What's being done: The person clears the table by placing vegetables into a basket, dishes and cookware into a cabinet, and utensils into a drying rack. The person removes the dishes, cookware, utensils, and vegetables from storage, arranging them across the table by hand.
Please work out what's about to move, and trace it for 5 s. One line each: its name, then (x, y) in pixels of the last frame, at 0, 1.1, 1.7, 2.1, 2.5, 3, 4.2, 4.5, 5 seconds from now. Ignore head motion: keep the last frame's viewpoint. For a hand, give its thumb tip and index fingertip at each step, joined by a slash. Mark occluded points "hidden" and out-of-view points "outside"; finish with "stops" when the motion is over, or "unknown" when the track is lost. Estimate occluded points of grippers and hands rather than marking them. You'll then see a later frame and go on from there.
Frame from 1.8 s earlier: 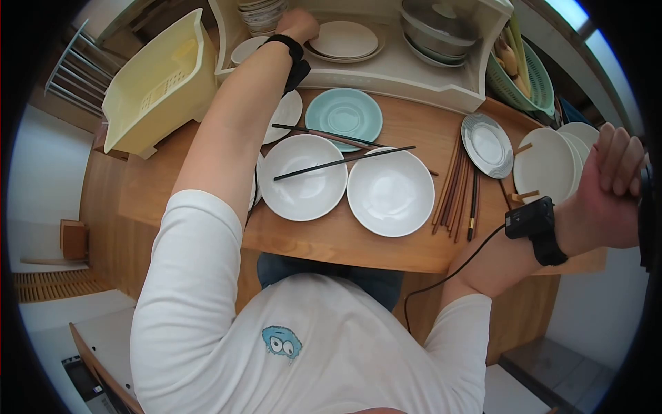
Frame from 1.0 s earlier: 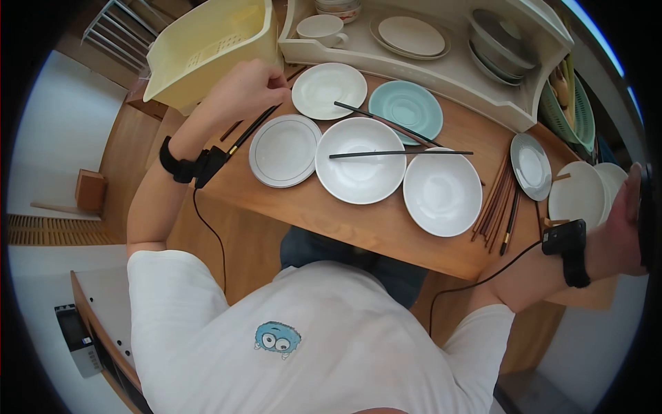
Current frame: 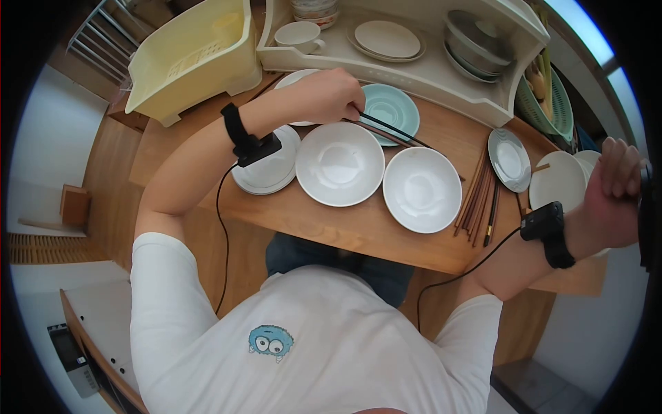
white shallow bowl: (422, 189) (422, 189) (422, 189) (424, 190) (441, 149) (395, 30) (410, 44) stops
white shallow bowl: (340, 164) (340, 164) (340, 164) (340, 164) (340, 164) (340, 164) (344, 164) (346, 162) (395, 16)
bunch of dark chopsticks: (388, 127) (465, 136) (485, 190) (492, 171) stops
left hand: (351, 115)/(354, 112) (424, 116)/(429, 113) (460, 159)/(468, 154) (401, 156)/(389, 151) (404, 122)/(396, 122) (364, 23)/(365, 27) (308, 135)/(300, 138) (311, 139)/(303, 147) (355, 11)/(358, 17)

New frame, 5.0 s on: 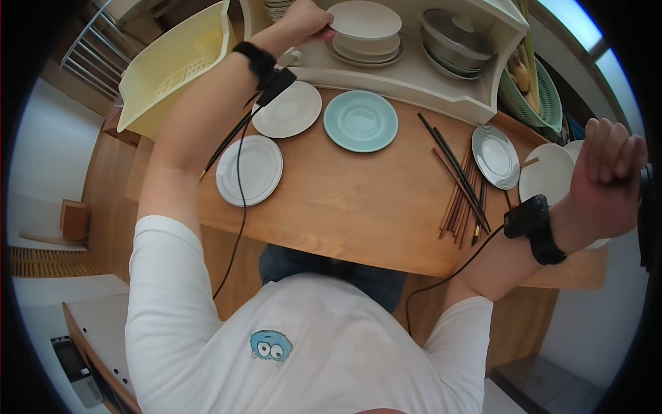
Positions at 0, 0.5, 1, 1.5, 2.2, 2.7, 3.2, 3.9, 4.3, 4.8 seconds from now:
white shallow bowl: (364, 21) (370, 33) (371, 37) (368, 46) stops
gray-rimmed small plate: (495, 156) (495, 156) (495, 156) (495, 156) (494, 157) (377, 29) (368, 30) (366, 37) stops
left hand: (328, 19)/(331, 25) (335, 28)/(341, 30) (333, 31)/(336, 38) (429, 87)/(421, 93) (475, 142)/(471, 149) (342, 26)/(343, 32) (335, 28)/(336, 33) (329, 35)/(321, 46) (254, 106)/(243, 114) (253, 114)/(248, 120)

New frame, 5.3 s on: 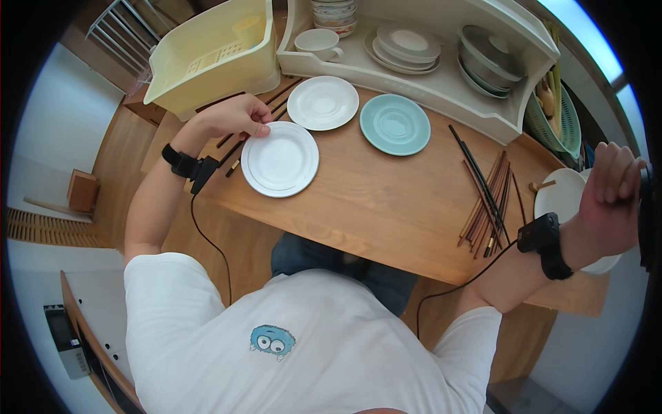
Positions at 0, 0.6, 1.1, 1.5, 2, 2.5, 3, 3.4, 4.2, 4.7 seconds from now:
white plate with thin rim line: (279, 158) (404, 32) (413, 38) (415, 38) (422, 41) (422, 41) (422, 41) (422, 41) hidden hidden
white saucer: (323, 102) (323, 102) (323, 102) (323, 102) (323, 102) (325, 103) (382, 50) (415, 32) (428, 41) (428, 41)
light blue saucer: (395, 124) (395, 124) (395, 124) (395, 124) (395, 124) (395, 124) (395, 124) (395, 124) (398, 124) (415, 43)
left hand: (270, 134)/(267, 132) (375, 28)/(375, 29) (389, 30)/(386, 31) (389, 35)/(382, 40) (321, 71)/(308, 83) (300, 107)/(301, 120) (344, 51)/(347, 60) (395, 31)/(396, 38) (371, 121)/(357, 130) (378, 40)/(378, 46)

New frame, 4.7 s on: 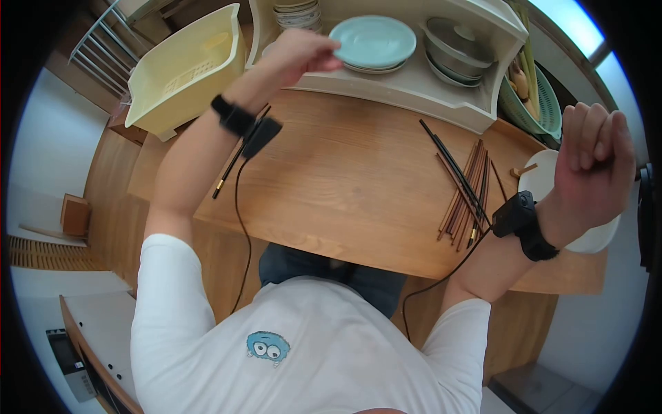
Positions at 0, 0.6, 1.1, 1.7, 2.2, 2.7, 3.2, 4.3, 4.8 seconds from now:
light blue saucer: (372, 41) (379, 29) stops
bunch of black and brown chopsticks: (230, 168) (230, 168) (230, 168) (230, 168) (230, 168) (224, 148) (236, 144) (314, 145) (327, 114)
left hand: (336, 43)/(337, 49) (357, 27)/(357, 29) (354, 34)/(351, 37) (352, 34)/(349, 38) (351, 38)/(351, 43) (209, 138)/(213, 135) (237, 162)/(232, 149) (297, 163)/(291, 164) (331, 102)/(349, 104)

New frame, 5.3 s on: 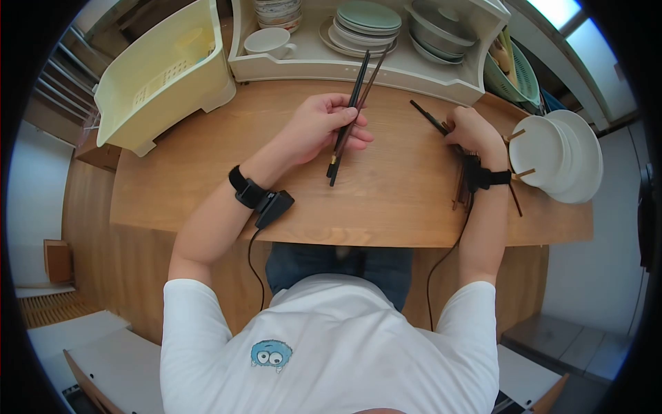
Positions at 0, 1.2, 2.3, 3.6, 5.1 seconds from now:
bunch of dark chopsticks: (440, 126) (355, 127) hidden hidden hidden
bunch of black and brown chopsticks: (351, 117) (357, 116) (332, 122) (381, 127) (357, 132)
left hand: (353, 107)/(365, 106) (344, 103)/(360, 106) (344, 105)/(357, 109) (365, 121)/(377, 125) (364, 120)/(378, 126)
right hand: (452, 144)/(454, 134) (357, 155)/(348, 140) (469, 140)/(476, 141) (413, 96)/(422, 107) (380, 93)/(379, 104)

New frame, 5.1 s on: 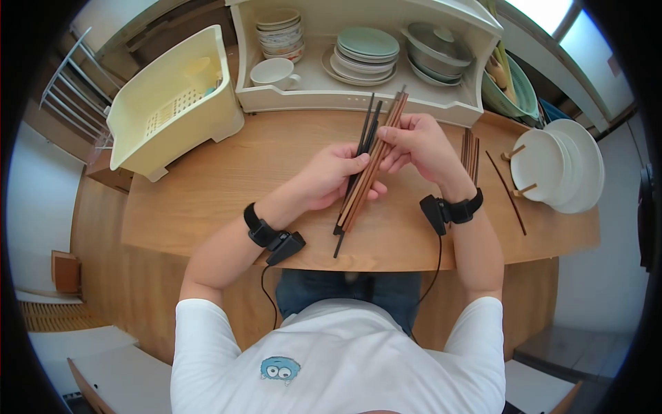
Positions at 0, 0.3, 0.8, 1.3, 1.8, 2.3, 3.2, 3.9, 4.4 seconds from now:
bunch of black and brown chopsticks: (360, 168) (360, 165) (357, 153) (357, 153) (356, 154) (362, 160) (357, 161) (355, 156) (362, 159)
bunch of brown wooden chopsticks: (470, 157) (470, 157) (470, 157) (470, 157) (470, 157) (470, 157) (452, 182) (463, 177) (386, 161)
left hand: (368, 152)/(382, 157) (374, 156)/(382, 160) (363, 142)/(373, 144) unknown
right hand: (382, 125)/(382, 135) (373, 132)/(385, 146) (482, 152)/(493, 164) (470, 156)/(480, 165) (488, 132)/(487, 140) (380, 122)/(377, 133) (462, 151)/(472, 162) (473, 149)/(477, 159) (391, 122)/(390, 134)

